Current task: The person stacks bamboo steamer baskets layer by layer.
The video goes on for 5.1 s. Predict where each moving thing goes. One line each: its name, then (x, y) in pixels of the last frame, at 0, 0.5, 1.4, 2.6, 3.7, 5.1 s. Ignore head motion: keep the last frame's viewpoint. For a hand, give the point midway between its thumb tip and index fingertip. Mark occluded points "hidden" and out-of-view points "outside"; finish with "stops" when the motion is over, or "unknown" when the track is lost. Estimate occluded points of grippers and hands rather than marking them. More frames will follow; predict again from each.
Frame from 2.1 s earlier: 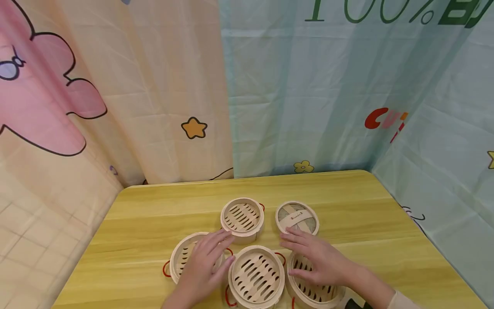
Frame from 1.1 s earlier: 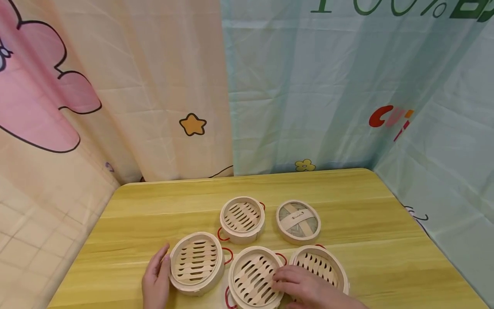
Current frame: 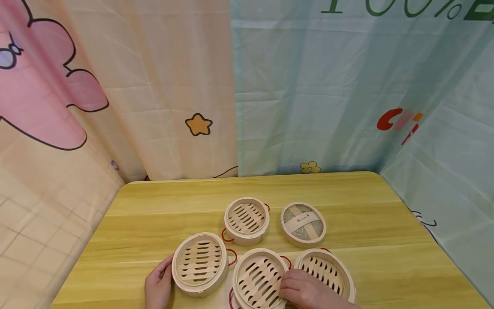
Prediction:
bamboo steamer basket with red handles: (260, 281) (260, 281) (255, 272) (205, 240) (199, 254) (195, 257)
right hand: (278, 307) (277, 307) (276, 289) (224, 258) (215, 270) (212, 273)

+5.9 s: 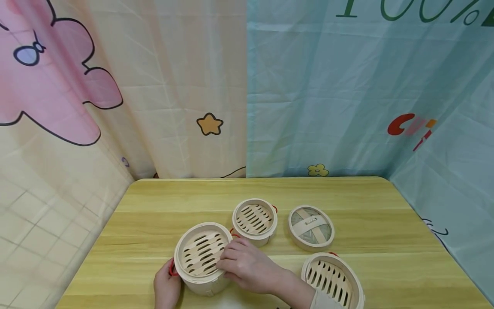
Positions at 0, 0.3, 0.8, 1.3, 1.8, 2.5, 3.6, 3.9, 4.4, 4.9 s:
left hand: (177, 262) (177, 263) (177, 263) (178, 263) (178, 262) (178, 261) (178, 260) (174, 258) (165, 251) (171, 251)
right hand: (218, 274) (218, 273) (218, 273) (214, 272) (214, 274) (209, 281) (209, 282) (209, 282) (223, 273) (291, 277)

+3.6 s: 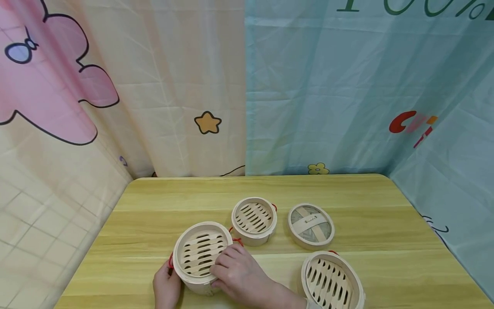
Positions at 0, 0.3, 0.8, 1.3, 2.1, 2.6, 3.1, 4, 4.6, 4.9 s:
bamboo steamer basket with red handles: (332, 282) (332, 282) (332, 282) (332, 282) (332, 282) (330, 280) (330, 281) (317, 250) (281, 221) (264, 219)
left hand: (178, 260) (173, 258) (164, 251) (169, 251) stops
right hand: (208, 283) (208, 282) (222, 274) (291, 277) outside outside outside (326, 280) (291, 245) (271, 242)

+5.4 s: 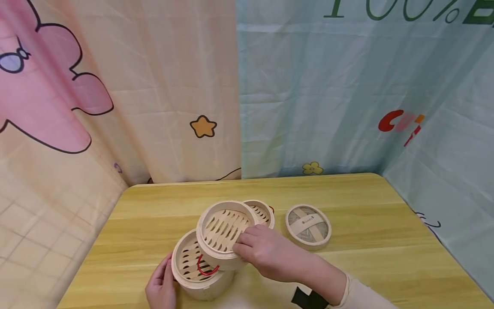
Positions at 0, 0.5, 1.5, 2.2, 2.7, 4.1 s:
bamboo steamer basket with red handles: (227, 234) (210, 242) (198, 248) stops
right hand: (237, 256) (220, 262) (209, 269) (209, 271) (220, 253) (207, 271)

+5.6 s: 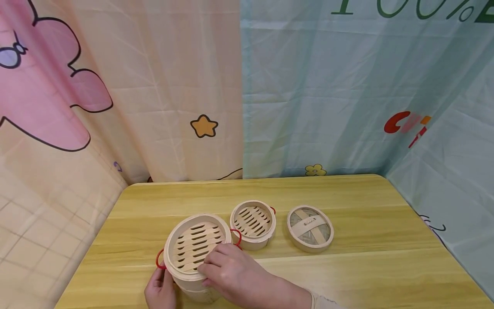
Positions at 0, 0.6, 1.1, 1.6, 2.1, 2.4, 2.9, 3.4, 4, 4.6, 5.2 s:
bamboo steamer basket with red handles: (198, 250) (198, 248) (199, 249) (199, 251) (198, 252) (198, 253) (199, 254) (199, 255) (193, 278) stops
left hand: (166, 264) (165, 264) (166, 264) (167, 264) (167, 263) (166, 264) (166, 264) (166, 264) (150, 259) (159, 252) (158, 253)
right hand: (198, 279) (198, 279) (197, 280) (198, 281) (198, 280) (197, 281) (198, 281) (196, 281) (201, 281) (273, 255) (267, 240)

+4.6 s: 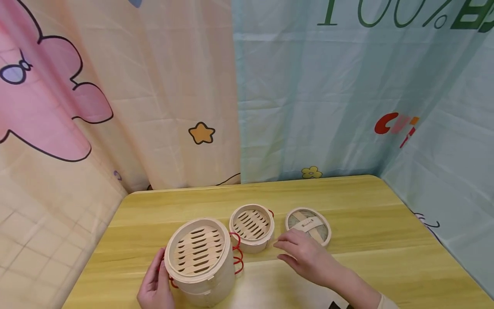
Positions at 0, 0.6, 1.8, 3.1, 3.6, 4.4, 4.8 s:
bamboo steamer basket with red handles: (252, 227) (251, 227) (258, 210) (196, 223) (192, 232) (192, 236) (192, 236)
right hand: (271, 253) (266, 241) (268, 223) (214, 235) (211, 245) (209, 255) (208, 258)

